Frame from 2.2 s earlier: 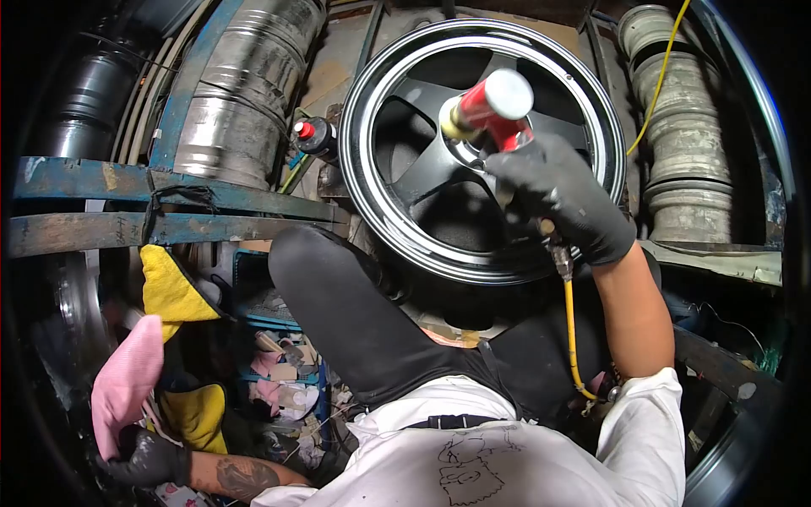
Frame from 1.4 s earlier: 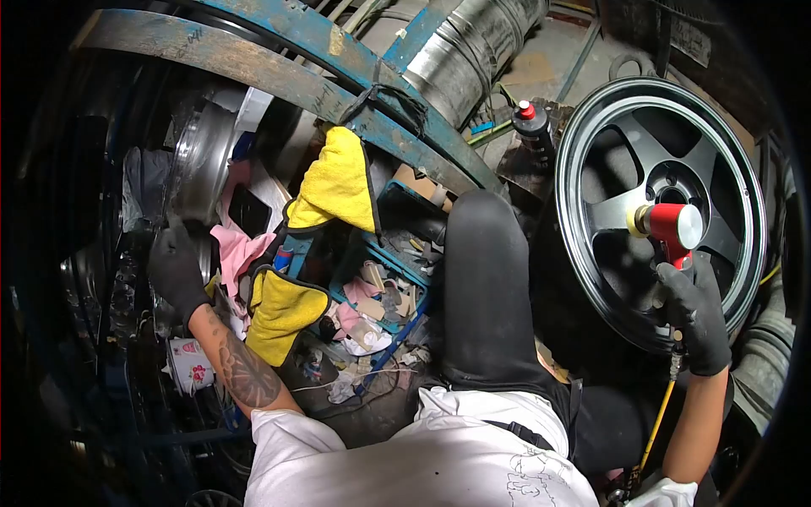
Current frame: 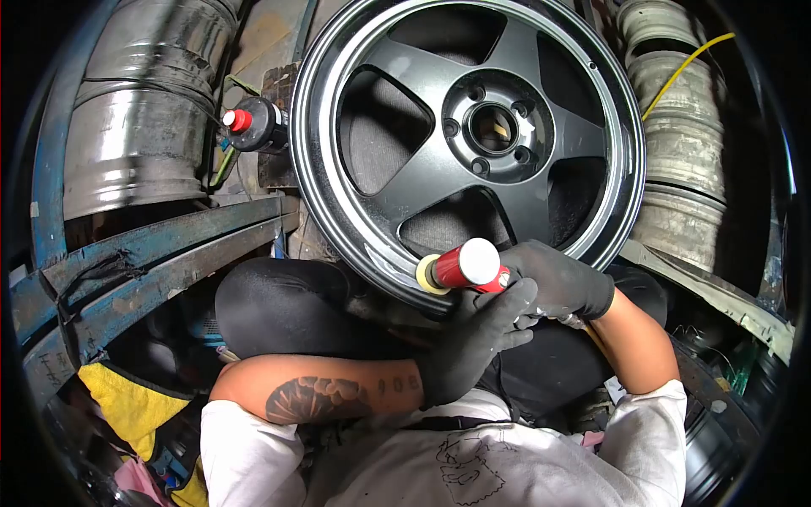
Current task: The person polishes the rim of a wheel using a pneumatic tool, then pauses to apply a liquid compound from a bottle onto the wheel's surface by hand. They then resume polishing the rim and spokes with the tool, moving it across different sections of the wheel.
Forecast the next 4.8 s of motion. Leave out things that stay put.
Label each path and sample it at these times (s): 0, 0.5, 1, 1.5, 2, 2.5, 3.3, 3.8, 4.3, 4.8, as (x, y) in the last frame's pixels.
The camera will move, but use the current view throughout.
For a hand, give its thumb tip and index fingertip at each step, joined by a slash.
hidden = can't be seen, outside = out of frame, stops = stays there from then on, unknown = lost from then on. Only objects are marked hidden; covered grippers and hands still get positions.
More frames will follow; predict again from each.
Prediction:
red pneumatic polisher with yellow hose: (466, 266) (449, 283) (452, 288) (447, 281) (461, 288) (451, 288) (478, 282) (467, 288) (444, 284) (437, 282)
left hand: (525, 287)/(520, 279) (497, 286)/(514, 279) (497, 285)/(516, 283) (494, 287)/(514, 289) (512, 295)/(515, 287) (508, 291)/(518, 289) (533, 294)/(540, 300) (528, 321)/(540, 296) (497, 282)/(494, 275) (489, 282)/(500, 278)
right hand: (496, 311)/(480, 286) (480, 327)/(475, 288) (477, 333)/(483, 289) (478, 325)/(471, 284) (490, 325)/(493, 289) (485, 324)/(485, 288) (515, 312)/(515, 288) (501, 317)/(504, 292) (478, 319)/(478, 283) (473, 325)/(474, 280)

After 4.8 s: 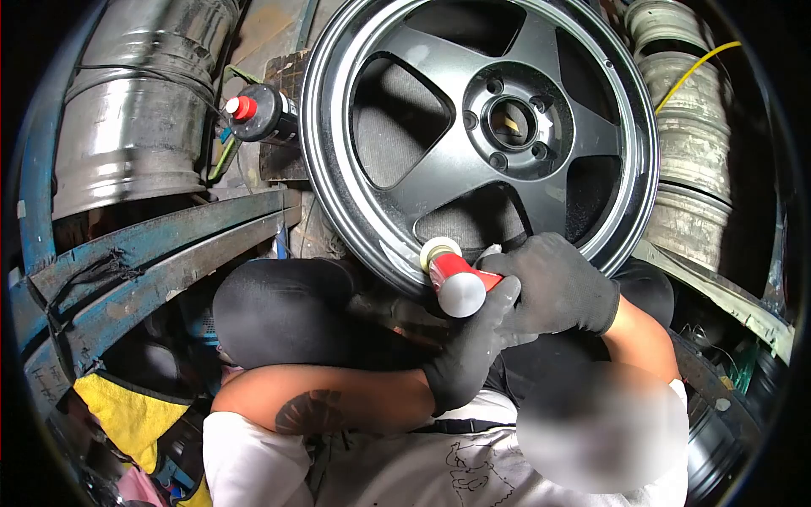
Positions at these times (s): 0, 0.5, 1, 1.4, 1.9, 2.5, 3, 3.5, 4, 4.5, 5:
red pneumatic polisher with yellow hose: (456, 281) (465, 265) (497, 262) (480, 273) (465, 278) (464, 269) (476, 264) (478, 273) (476, 273) (467, 269) (457, 280)
left hand: (512, 281)/(518, 276) (541, 325)/(527, 282) (545, 289)/(550, 289) (535, 299)/(539, 285) (515, 283)/(533, 284) (533, 309)/(528, 282) (526, 284)/(540, 296) (534, 290)/(546, 302) (531, 293)/(542, 301) (524, 285)/(534, 290) (515, 312)/(514, 281)
right hand: (494, 326)/(494, 279) (499, 314)/(498, 278) (523, 308)/(524, 281) (511, 316)/(521, 288) (500, 308)/(507, 290) (488, 307)/(500, 284) (496, 310)/(500, 286) (505, 314)/(506, 291) (504, 313)/(506, 291) (494, 309)/(499, 285) (492, 318)/(500, 288)

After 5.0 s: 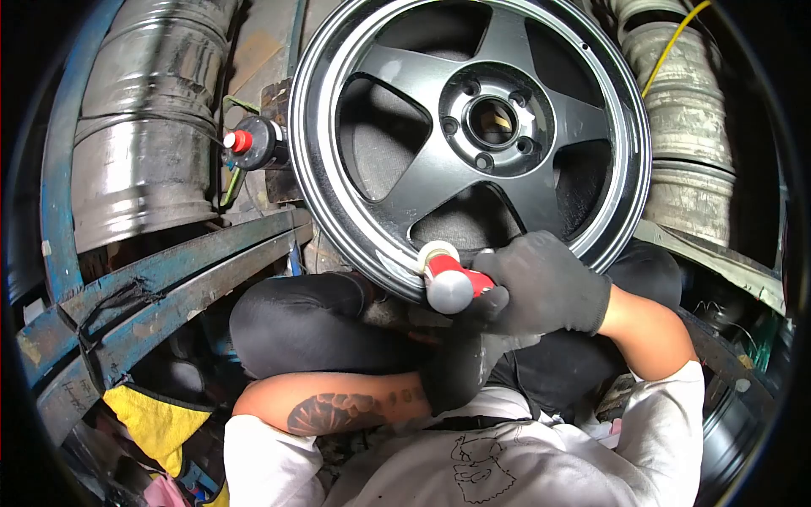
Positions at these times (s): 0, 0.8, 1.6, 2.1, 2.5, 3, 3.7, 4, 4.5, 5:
red pneumatic polisher with yellow hose: (449, 281) (449, 282) (447, 264) (450, 282) (446, 283) (448, 278) (456, 284) (445, 286) (446, 283) (456, 260)
left hand: (503, 307)/(507, 278) (496, 289)/(518, 285) (505, 288)/(526, 283) (513, 304)/(530, 297) (501, 292)/(527, 295) (504, 282)/(535, 286) (506, 292)/(533, 303) (499, 294)/(525, 296) (497, 292)/(534, 303) (510, 264)/(540, 278)
right hand: (485, 315)/(492, 285) (481, 309)/(482, 280) (486, 300)/(491, 280) (489, 316)/(479, 279) (487, 315)/(470, 271) (489, 308)/(474, 269) (494, 317)/(488, 278) (490, 318)/(486, 281) (489, 314)/(475, 275) (495, 294)/(494, 270)

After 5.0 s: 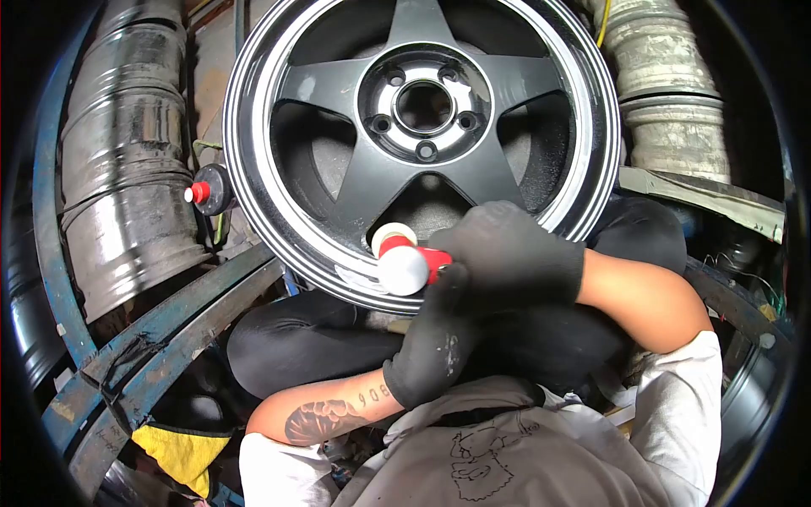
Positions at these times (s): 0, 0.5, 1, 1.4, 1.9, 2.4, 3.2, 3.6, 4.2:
red pneumatic polisher with yellow hose: (403, 262) (412, 287) (409, 290) (428, 291) (395, 271) (423, 290) (428, 262) (428, 286) (428, 276)
left hand: (450, 260)/(504, 262) (463, 287)/(509, 286) (456, 288)/(508, 295) (479, 293)/(527, 314) (444, 268)/(504, 269) (477, 291)/(524, 315) (484, 276)/(525, 282) (484, 289)/(523, 293) (473, 279)/(523, 289)
right hand: (453, 290)/(451, 263) (461, 314)/(452, 275) (449, 314)/(457, 286) (475, 317)/(472, 278) (452, 299)/(442, 269) (468, 313)/(462, 277) (488, 296)/(466, 258) (485, 307)/(456, 267) (482, 300)/(458, 269)

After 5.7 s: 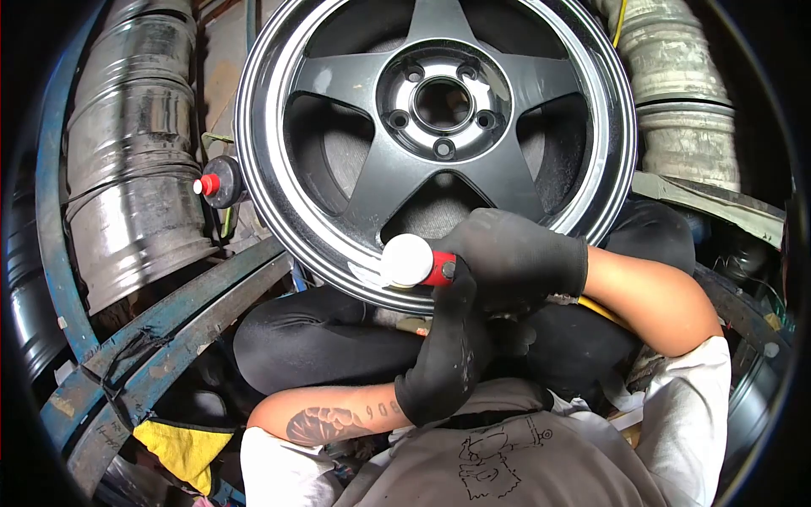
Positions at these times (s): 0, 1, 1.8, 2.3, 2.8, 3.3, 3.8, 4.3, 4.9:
red pneumatic polisher with yellow hose: (409, 262) (412, 266) (394, 272) (399, 279) (401, 276) (401, 273) (400, 259) (390, 266) (379, 268)
left hand: (459, 269)/(521, 269) (467, 264)/(531, 275) (443, 272)/(516, 279) (455, 293)/(513, 303) (449, 277)/(511, 295) (449, 273)/(498, 285) (457, 266)/(513, 283) (447, 263)/(517, 277) (427, 265)/(500, 267)
right hand: (461, 295)/(435, 267) (456, 297)/(434, 271) (445, 297)/(434, 275) (427, 317)/(438, 289) (437, 310)/(440, 279) (441, 304)/(442, 279) (446, 304)/(436, 275) (438, 297)/(434, 273) (426, 298)/(436, 277)

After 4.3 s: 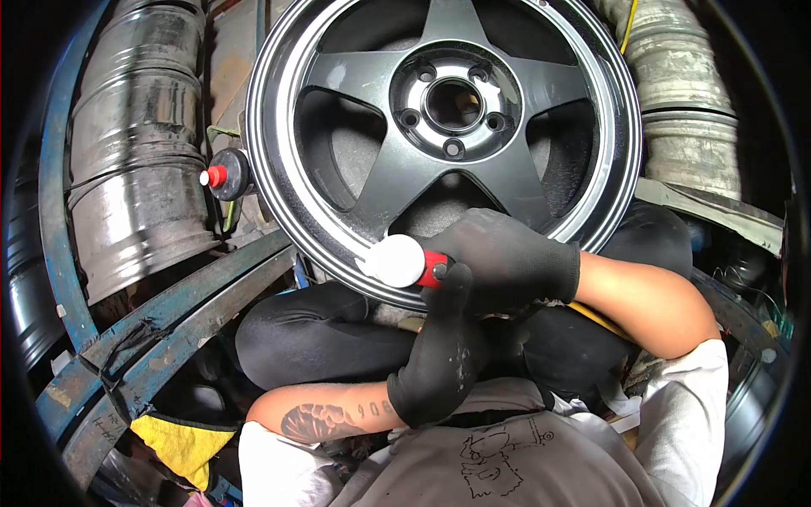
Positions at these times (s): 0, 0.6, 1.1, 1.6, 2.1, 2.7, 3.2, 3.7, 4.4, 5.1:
red pneumatic polisher with yellow hose: (399, 262) (388, 264) (383, 263) (381, 252) (366, 256) (373, 246) (372, 270) (383, 222) (450, 242) (369, 230)
left hand: (459, 260)/(524, 277) (438, 262)/(507, 266) (429, 263)/(503, 261) (427, 252)/(500, 253) (420, 256)/(482, 243) (423, 254)/(487, 247) (424, 270)/(500, 267) (447, 275)/(494, 287) (519, 299)/(533, 293) (444, 259)/(489, 229)
right hand: (446, 295)/(442, 271) (433, 295)/(443, 275) (434, 292)/(449, 273) (425, 285)/(439, 266) (416, 284)/(432, 268) (414, 280)/(426, 264) (425, 288)/(442, 272) (408, 261)/(426, 272) (479, 276)/(491, 285) (413, 272)/(422, 260)

